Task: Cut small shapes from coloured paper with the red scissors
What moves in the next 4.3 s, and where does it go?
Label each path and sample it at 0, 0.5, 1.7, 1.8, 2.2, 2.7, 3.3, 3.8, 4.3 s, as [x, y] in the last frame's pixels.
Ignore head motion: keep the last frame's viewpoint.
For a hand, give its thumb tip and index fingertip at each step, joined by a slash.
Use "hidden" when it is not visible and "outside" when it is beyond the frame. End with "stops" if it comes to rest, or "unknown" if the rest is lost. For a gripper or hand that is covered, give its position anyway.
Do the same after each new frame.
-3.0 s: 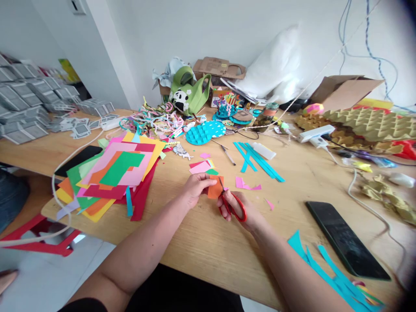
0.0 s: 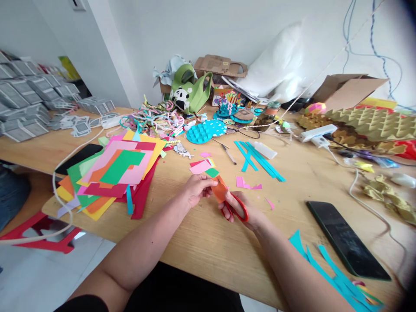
left hand: [220, 184]/[215, 185] [220, 184]/[216, 185] [222, 184]/[217, 184] [222, 184]/[217, 185] [221, 184]/[217, 185] [221, 185]/[217, 184] [219, 184]/[217, 185] [219, 183]/[217, 185] [195, 160]/[193, 162]

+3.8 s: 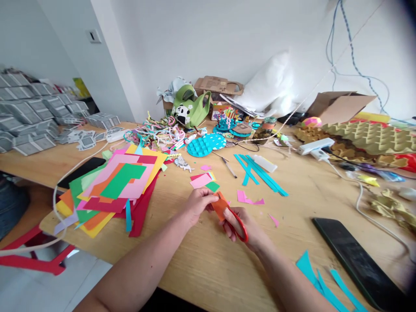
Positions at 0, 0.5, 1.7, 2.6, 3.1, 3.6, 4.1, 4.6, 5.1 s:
left hand: [219, 198]/[217, 200] [195, 174]/[193, 175] [220, 198]/[219, 200] [191, 172]/[188, 170] [219, 197]/[216, 200] stops

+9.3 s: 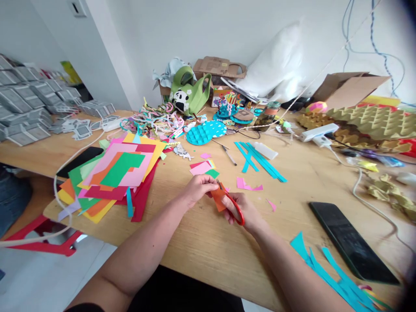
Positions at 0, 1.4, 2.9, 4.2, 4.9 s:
small orange paper piece: [219, 197] [210, 181] stops

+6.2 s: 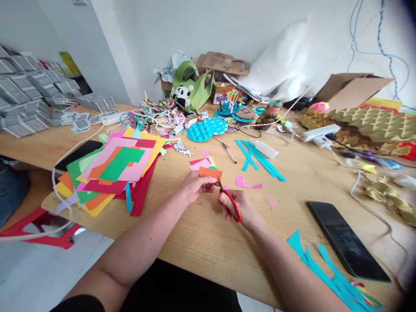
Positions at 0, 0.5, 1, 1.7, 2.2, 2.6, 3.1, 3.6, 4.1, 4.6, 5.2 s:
left hand: [218, 180]/[218, 177] [218, 181]/[217, 178] [218, 182]/[218, 179] [218, 183]/[218, 180] [217, 179]/[216, 176] [216, 179]/[213, 177] [216, 180]/[214, 179] [217, 181]/[213, 180] [216, 182]/[213, 180] [215, 184]/[211, 185] [216, 185]/[209, 187]

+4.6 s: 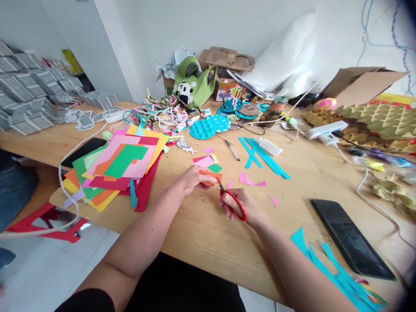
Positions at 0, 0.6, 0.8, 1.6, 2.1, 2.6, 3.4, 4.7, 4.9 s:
small orange paper piece: [211, 177] [212, 179] [212, 179] [214, 185] stops
right hand: [219, 194]/[223, 208] [219, 196]/[223, 207] [219, 195]/[224, 208] [226, 189]/[222, 203] [223, 192]/[225, 206] [222, 193]/[226, 207] [220, 194]/[225, 207] stops

